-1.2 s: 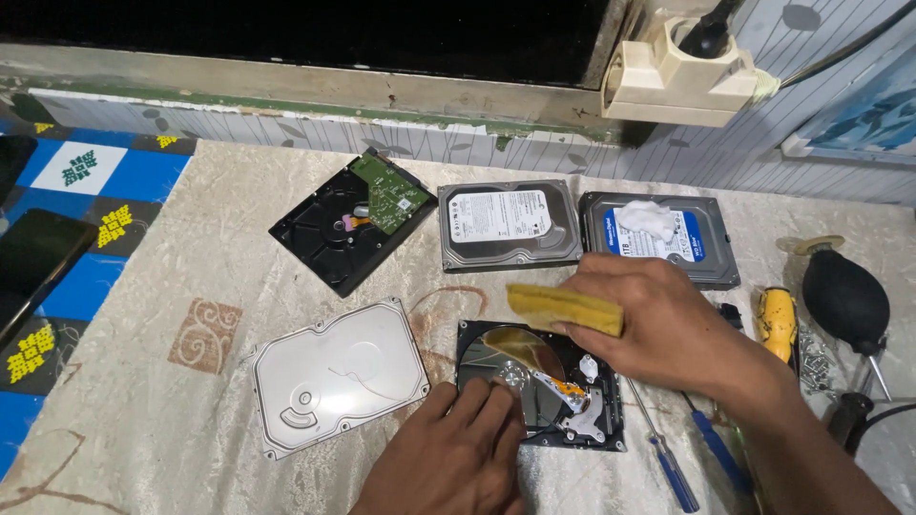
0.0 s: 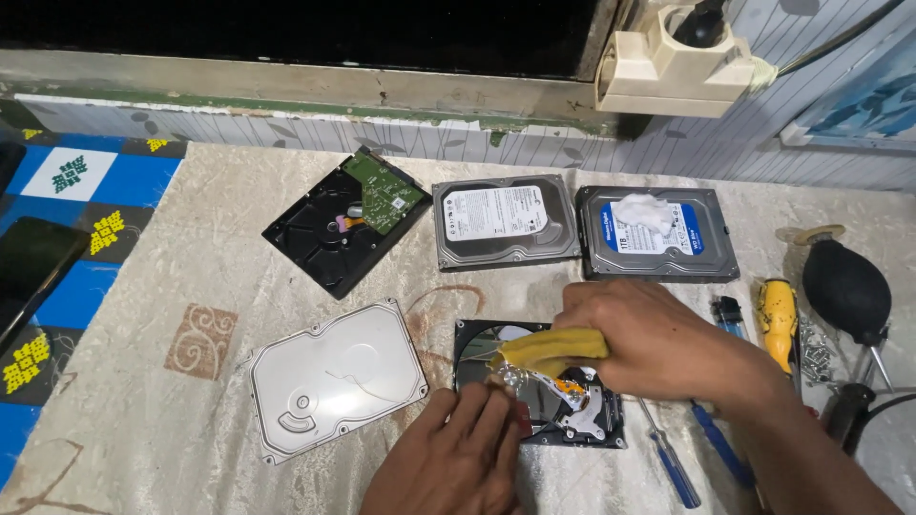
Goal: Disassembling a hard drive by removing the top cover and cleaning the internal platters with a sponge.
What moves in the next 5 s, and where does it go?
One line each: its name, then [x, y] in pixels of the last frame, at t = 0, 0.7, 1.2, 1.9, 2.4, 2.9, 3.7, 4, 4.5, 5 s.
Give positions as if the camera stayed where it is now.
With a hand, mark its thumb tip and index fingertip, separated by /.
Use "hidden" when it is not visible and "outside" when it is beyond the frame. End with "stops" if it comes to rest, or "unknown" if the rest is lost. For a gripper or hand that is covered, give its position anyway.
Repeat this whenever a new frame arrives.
yellow sponge: [552, 348] [551, 340] [555, 340] [549, 352] [508, 350] [531, 319] [519, 359] [561, 324] [547, 350] [727, 275]
left hand: [512, 461]/[511, 414] [517, 480]/[504, 412] [500, 464]/[486, 396] [510, 432]/[519, 394] [517, 456]/[518, 399] [521, 463]/[520, 386] [509, 472]/[509, 403] [513, 476]/[505, 405] [512, 490]/[506, 412] [499, 480]/[503, 393]
right hand: [614, 354]/[591, 368] [613, 344]/[569, 356] [575, 355]/[566, 364] [586, 350]/[554, 367] [531, 371]/[489, 345] [524, 336]/[507, 308] [531, 363]/[487, 349] [575, 323]/[527, 308] [566, 342]/[531, 352] [688, 313]/[733, 252]

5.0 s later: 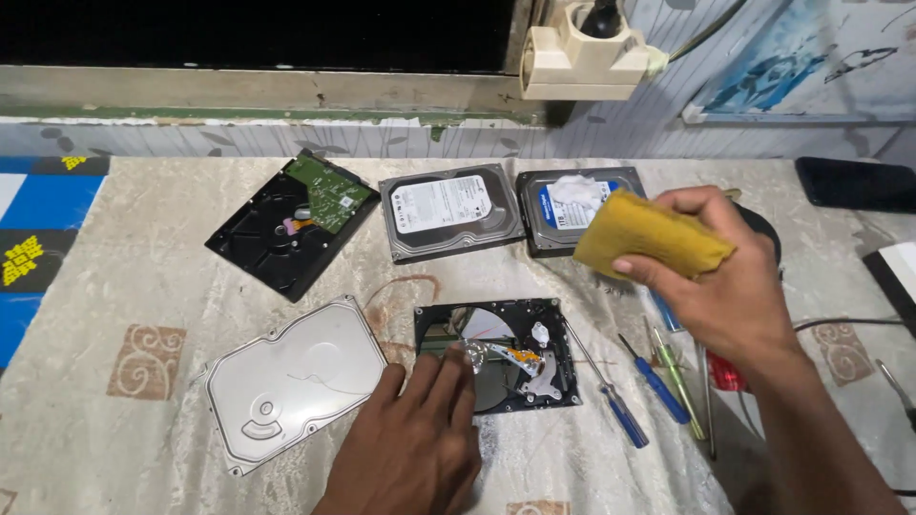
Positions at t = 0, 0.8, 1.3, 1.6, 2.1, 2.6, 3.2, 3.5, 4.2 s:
yellow sponge: [651, 239] [698, 214] [680, 231] [668, 243] [647, 263] [737, 192] [649, 215] stops
left hand: [470, 450]/[466, 369] [475, 382]/[462, 307] [484, 438]/[470, 300] [480, 438]/[459, 298] [478, 440]/[454, 298] [475, 434]/[449, 302] [473, 436]/[449, 302] [472, 439]/[450, 301] [475, 430]/[456, 298]
right hand: [620, 273]/[652, 215] [711, 240]/[745, 224] unknown

